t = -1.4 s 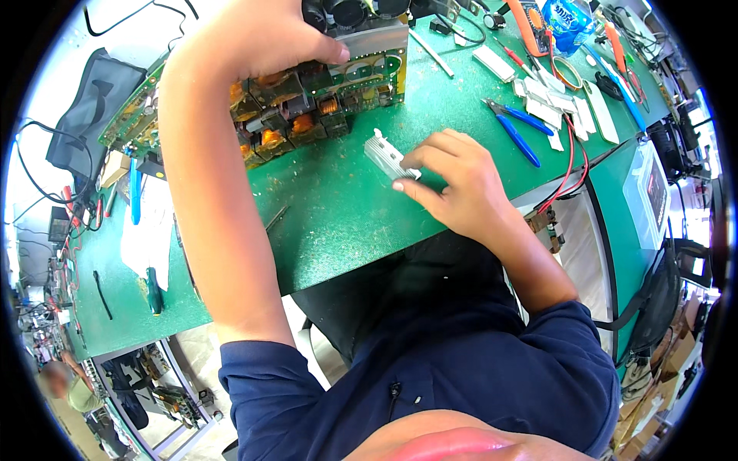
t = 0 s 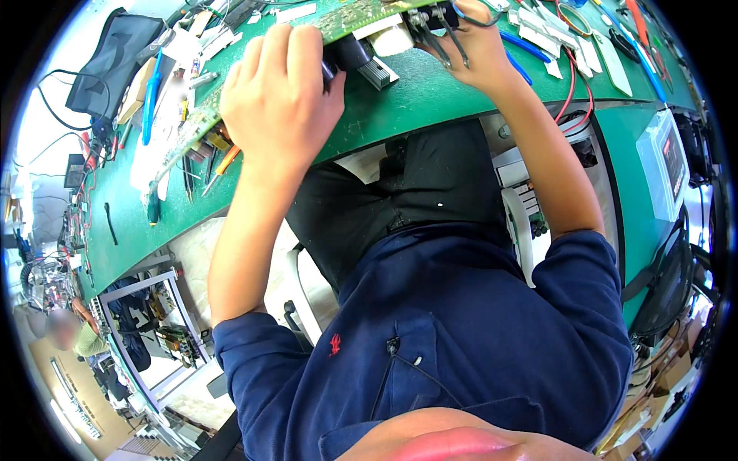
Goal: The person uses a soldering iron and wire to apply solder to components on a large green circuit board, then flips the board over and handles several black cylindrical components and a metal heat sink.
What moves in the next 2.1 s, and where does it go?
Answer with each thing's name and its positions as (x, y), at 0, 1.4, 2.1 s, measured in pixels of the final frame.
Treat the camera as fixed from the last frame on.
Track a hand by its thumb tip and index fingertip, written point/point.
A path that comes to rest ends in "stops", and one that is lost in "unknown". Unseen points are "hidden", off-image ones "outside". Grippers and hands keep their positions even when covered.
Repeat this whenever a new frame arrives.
large green circuit board: (306, 40) (301, 76) (320, 74)
left hand: (326, 67)/(313, 50) (344, 90)/(344, 69) (336, 79)/(343, 76)
right hand: (406, 30)/outside (397, 26)/(394, 40) (400, 30)/(393, 50)

